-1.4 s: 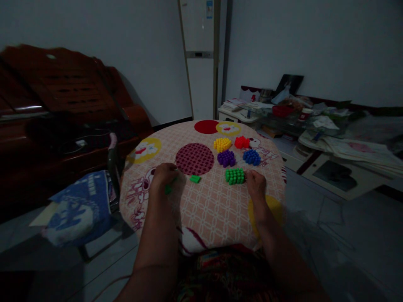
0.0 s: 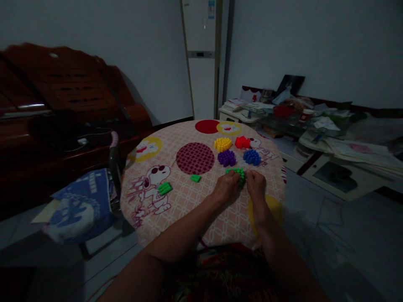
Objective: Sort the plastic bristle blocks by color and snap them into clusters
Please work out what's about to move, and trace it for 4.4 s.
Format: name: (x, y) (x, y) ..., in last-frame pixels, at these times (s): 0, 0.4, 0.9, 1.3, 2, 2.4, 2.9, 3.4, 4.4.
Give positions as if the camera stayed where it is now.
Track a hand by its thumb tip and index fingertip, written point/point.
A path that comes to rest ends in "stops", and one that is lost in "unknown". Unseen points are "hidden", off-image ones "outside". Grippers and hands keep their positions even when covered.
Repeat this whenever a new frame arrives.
green bristle block: (196, 178) (199, 173) (202, 169) (232, 163) hidden hidden hidden hidden hidden
green bristle block: (164, 189) (164, 189) (164, 189) (164, 189) (164, 189) (164, 189) (185, 176) (221, 164) (227, 171)
left hand: (240, 183)/(240, 184) (209, 165)/(207, 161) (205, 173)/(205, 172) (232, 163)/(234, 160) (212, 156)/(216, 154) (162, 175)/(158, 178) (187, 180)/(188, 177) (221, 168)/(223, 163) (226, 179)/(231, 169)

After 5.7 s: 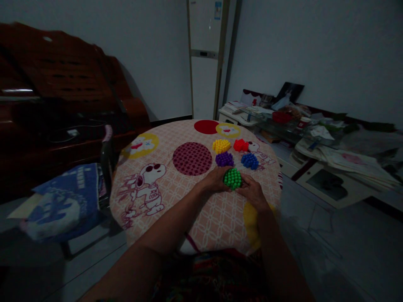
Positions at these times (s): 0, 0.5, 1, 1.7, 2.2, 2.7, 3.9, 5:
green block cluster: (233, 179) (233, 178) (232, 178) (228, 171) (182, 173) hidden hidden hidden
blue block cluster: (250, 161) (250, 161) (250, 161) (240, 160) (192, 163) (192, 163) hidden hidden
purple block cluster: (224, 159) (224, 159) (224, 159) (224, 159) (202, 148) (202, 148) hidden hidden
yellow block cluster: (222, 146) (222, 146) (222, 146) (222, 146) (222, 146) (222, 146) (206, 166) (187, 170)
red block cluster: (241, 146) (241, 146) (241, 146) (241, 146) (241, 146) (238, 146) (194, 156) (186, 160)
pile of mixed-color blocks: hidden hidden hidden hidden hidden hidden (196, 166) (188, 173)
left hand: (230, 192)/(233, 170) (230, 192)/(233, 169) (228, 191)/(230, 166) (229, 179)/(231, 172) (190, 145)/(185, 139) (198, 165)/(200, 150) (195, 163)/(195, 153) (171, 149)/(170, 142)
right hand: (236, 189)/(237, 174) (236, 188)/(236, 175) (236, 188)/(238, 174) (238, 155)/(239, 153) (190, 159)/(191, 148) (243, 138)/(248, 138) (225, 146)/(227, 147) (176, 143)/(175, 138)

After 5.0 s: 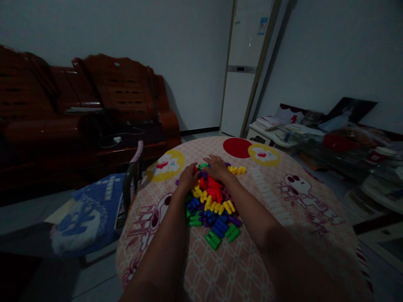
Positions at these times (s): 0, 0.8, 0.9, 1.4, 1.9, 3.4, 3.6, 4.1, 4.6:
pile of mixed-color blocks: (212, 203) (213, 201) (214, 201) (222, 204) (219, 202) stops
red bristle block: hidden hidden hidden hidden (243, 193) (255, 176) stops
red bristle block: hidden hidden hidden hidden hidden (229, 197) (229, 197) (228, 196) (238, 186)
left hand: (198, 173)/(197, 163) (196, 172)/(196, 163) (197, 171)/(198, 163) (225, 179)/(232, 171) (202, 174)/(205, 172) stops
right hand: (204, 168)/(203, 160) (210, 238)/(198, 214) (209, 217)/(201, 202) (240, 178)/(237, 179) (243, 181)/(242, 187) (254, 179)/(253, 179) (253, 178)/(253, 176) (225, 198)/(233, 198) (238, 190)/(242, 192)

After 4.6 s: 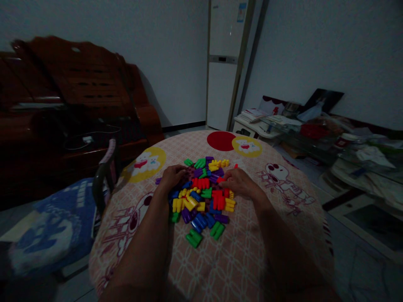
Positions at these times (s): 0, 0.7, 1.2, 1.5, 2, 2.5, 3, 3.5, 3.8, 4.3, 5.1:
red bristle block: (221, 180) (244, 171) (240, 168) (239, 168) stops
red bristle block: (197, 183) (197, 183) (197, 183) (197, 183) (197, 183) (197, 183) (199, 183) (199, 174) (211, 176) (248, 167) (240, 168)
left hand: (185, 171)/(187, 170) (185, 171)/(188, 170) (185, 171)/(187, 170) (185, 171)/(188, 170) (185, 172)/(188, 170) (185, 172)/(188, 170) (196, 182)/(195, 180) (201, 179)/(201, 173) (211, 179)/(213, 172) (205, 171)/(205, 169) (196, 170)/(195, 168)
right hand: (220, 184)/(224, 184) (245, 171)/(242, 167) (242, 172)/(239, 162) (236, 172)/(237, 162) (233, 171)/(235, 161) (219, 193)/(225, 190) (225, 189)/(227, 191) (217, 179)/(214, 178) (215, 180)/(214, 180) (249, 167)/(251, 169) (241, 170)/(239, 170)

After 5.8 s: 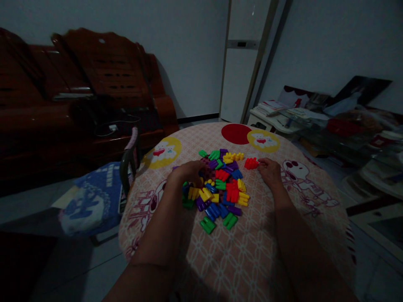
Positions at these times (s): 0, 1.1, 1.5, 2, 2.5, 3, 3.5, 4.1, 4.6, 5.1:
red bristle block: (222, 175) (222, 175) (221, 173) (220, 170) (223, 161) (229, 163) (268, 162) (259, 164) stops
red bristle block: hidden hidden hidden (226, 182) (226, 182) (226, 182) (226, 182) (226, 182) (228, 180) (226, 174)
left hand: (199, 186)/(206, 176) (204, 165)/(207, 161) (217, 179)/(224, 182) (213, 173)/(217, 169) (223, 166)/(221, 165) (227, 170)/(234, 164) (214, 161)/(216, 157) (215, 162)/(216, 159) (224, 182)/(227, 178) (223, 174)/(224, 174)
right hand: (260, 165)/(257, 162) (244, 180)/(241, 183) (244, 179)/(236, 177) (235, 181)/(236, 186) (232, 170)/(228, 166) (230, 167)/(233, 167) (266, 161)/(266, 159) (261, 167)/(259, 165) (263, 162)/(259, 157) (230, 178)/(227, 174)

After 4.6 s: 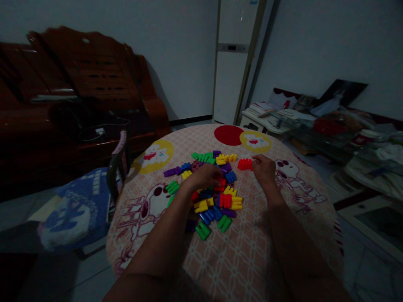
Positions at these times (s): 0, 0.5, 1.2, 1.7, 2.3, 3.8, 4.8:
red bristle block: (222, 182) (220, 176) (227, 169) (230, 168) (250, 166) hidden (249, 166)
red bristle block: hidden hidden hidden hidden hidden (233, 169) (254, 169)
left hand: (217, 184)/(221, 180) (217, 176)/(218, 176) (222, 172)/(222, 168) (226, 172)/(225, 168) (221, 167)/(222, 165) (224, 170)/(226, 170) (220, 168)/(222, 168)
right hand: (255, 162)/(252, 158) (223, 180)/(221, 176) (235, 167)/(235, 168) (237, 169)/(235, 168) (254, 167)/(251, 171) (236, 170)/(235, 171) (259, 171)/(255, 169)

